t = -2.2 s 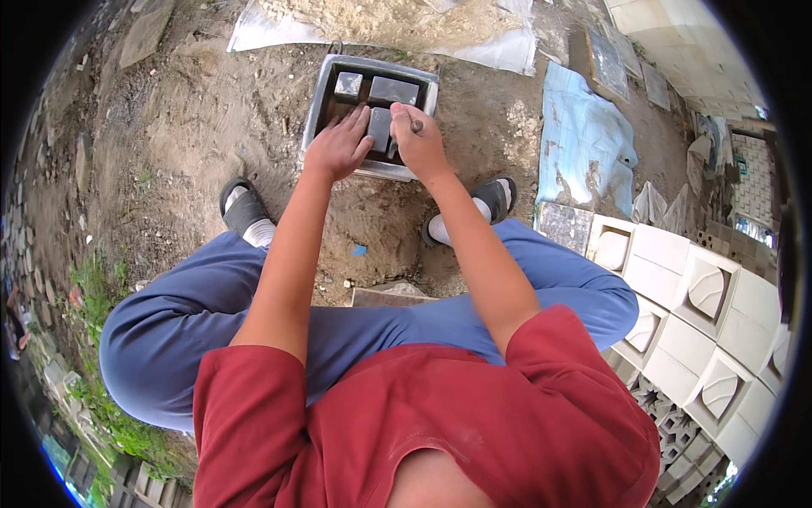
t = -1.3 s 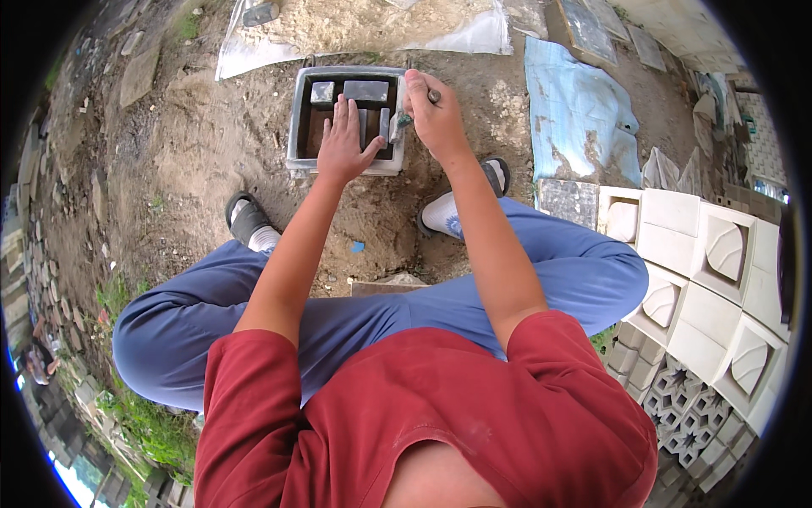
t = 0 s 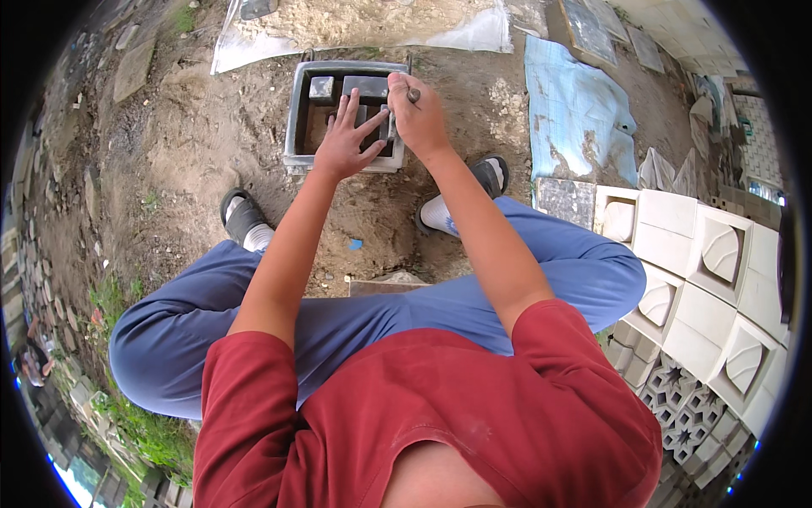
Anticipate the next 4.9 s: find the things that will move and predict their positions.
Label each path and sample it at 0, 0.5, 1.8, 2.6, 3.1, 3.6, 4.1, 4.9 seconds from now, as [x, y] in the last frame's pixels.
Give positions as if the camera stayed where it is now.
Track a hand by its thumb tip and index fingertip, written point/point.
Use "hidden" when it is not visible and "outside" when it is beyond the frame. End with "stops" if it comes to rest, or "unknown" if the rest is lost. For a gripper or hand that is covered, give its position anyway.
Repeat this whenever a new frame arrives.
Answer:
metal tamping tool with green-wrapped handle: [398, 109] [397, 110] [401, 109] [399, 112] [399, 102] [403, 98] [400, 97] [401, 126]
right hand: [392, 75]/[391, 99] [387, 76]/[386, 99] [407, 62]/[404, 90] [395, 80]/[391, 104] [399, 69]/[395, 95] [408, 65]/[400, 89] [395, 62]/[393, 87] [399, 95]/[402, 122]

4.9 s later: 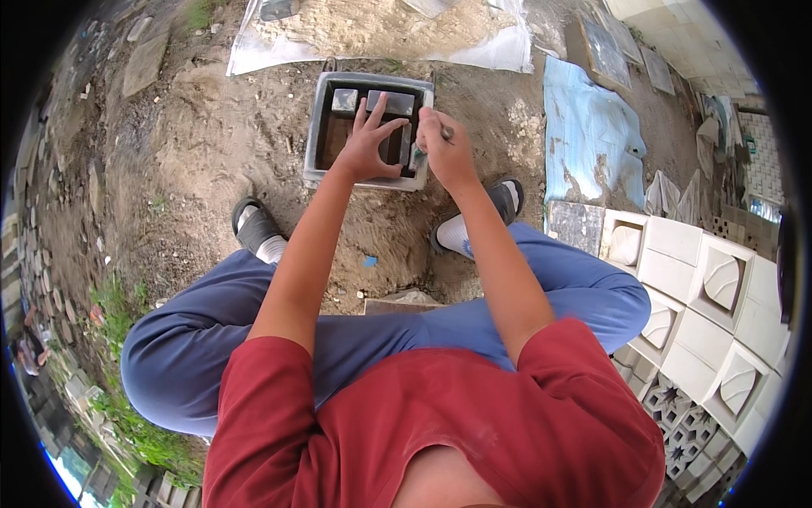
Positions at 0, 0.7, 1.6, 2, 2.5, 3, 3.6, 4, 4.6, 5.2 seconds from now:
metal tamping tool with green-wrapped handle: [425, 146] [424, 153] [424, 130] [422, 116] [420, 97] [421, 103] [416, 121] [419, 134] [418, 157] [404, 155]
right hand: [424, 114]/[426, 142] [422, 121]/[420, 148] [433, 88]/[427, 118] [421, 84]/[423, 111] [415, 67]/[418, 90] [411, 69]/[414, 95] [407, 90]/[412, 116] [408, 105]/[415, 134] [413, 128]/[417, 154] [410, 135]/[432, 159]

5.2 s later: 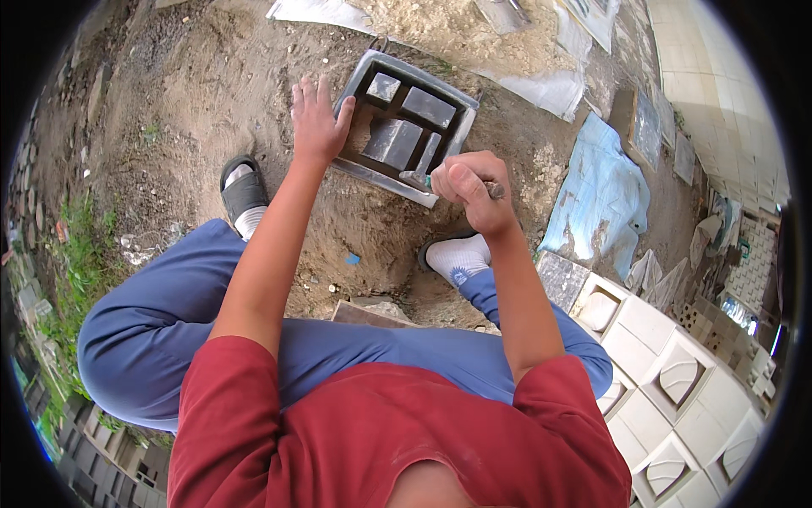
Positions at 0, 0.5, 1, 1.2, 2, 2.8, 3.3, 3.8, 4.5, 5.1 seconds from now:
metal tamping tool with green-wrapped handle: [438, 183] [425, 180] [419, 182] [420, 182] [392, 173] [368, 159] [416, 181] [433, 189] [424, 189] [447, 161]
left hand: [351, 98]/[331, 73] [358, 99]/[337, 100] [355, 103]/[335, 110] [356, 99]/[338, 108] [348, 97]/[349, 111] [331, 95]/[342, 120] [329, 91]/[338, 117] [329, 92]/[333, 116] stops
right hand: [455, 167]/[464, 196] [438, 192]/[451, 200] [420, 180]/[430, 195] [414, 176]/[419, 189] [379, 159]/[396, 178] [346, 144]/[362, 162] [411, 168]/[424, 192] [434, 181]/[437, 200] [416, 176]/[425, 198] [490, 139]/[487, 179]

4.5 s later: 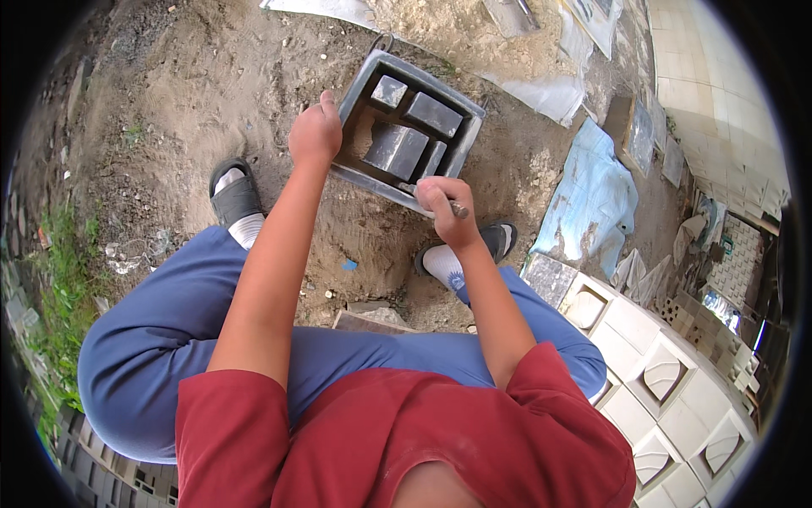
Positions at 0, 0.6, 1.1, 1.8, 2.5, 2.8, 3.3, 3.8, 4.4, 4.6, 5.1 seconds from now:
metal tamping tool with green-wrapped handle: [430, 198] [463, 178] [435, 183] [429, 180] [430, 177] [438, 179] [430, 174] [438, 182] [442, 157] [442, 151] [487, 131]
right hand: [423, 185]/[430, 206] [510, 160]/[501, 198] [447, 163]/[439, 182] [436, 161]/[434, 189] [436, 156]/[433, 184] [452, 155]/[445, 183] [441, 151]/[433, 177] [447, 152]/[438, 179] [462, 127]/[447, 152] [467, 119]/[453, 150] [550, 96]/[527, 137]

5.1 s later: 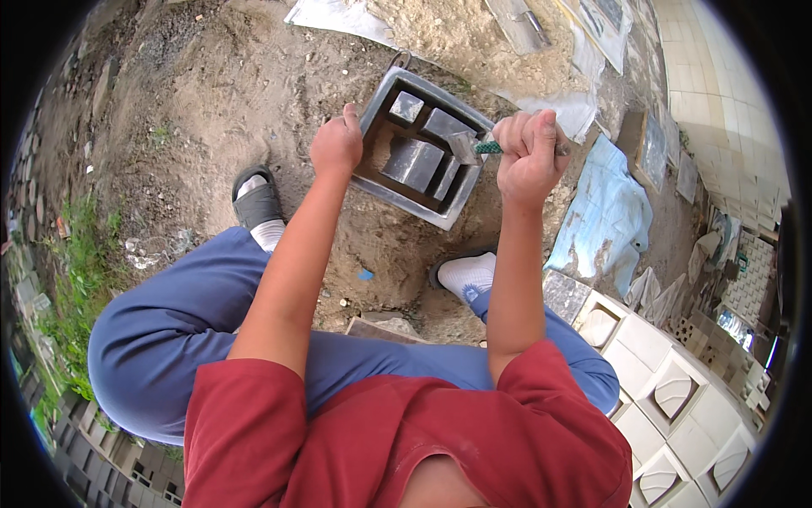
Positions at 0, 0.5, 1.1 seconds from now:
metal tamping tool with green-wrapped handle: [495, 147] [477, 111] [443, 106]
right hand: [552, 112]/[533, 153] [540, 74]/[517, 99] [487, 75]/[466, 98]

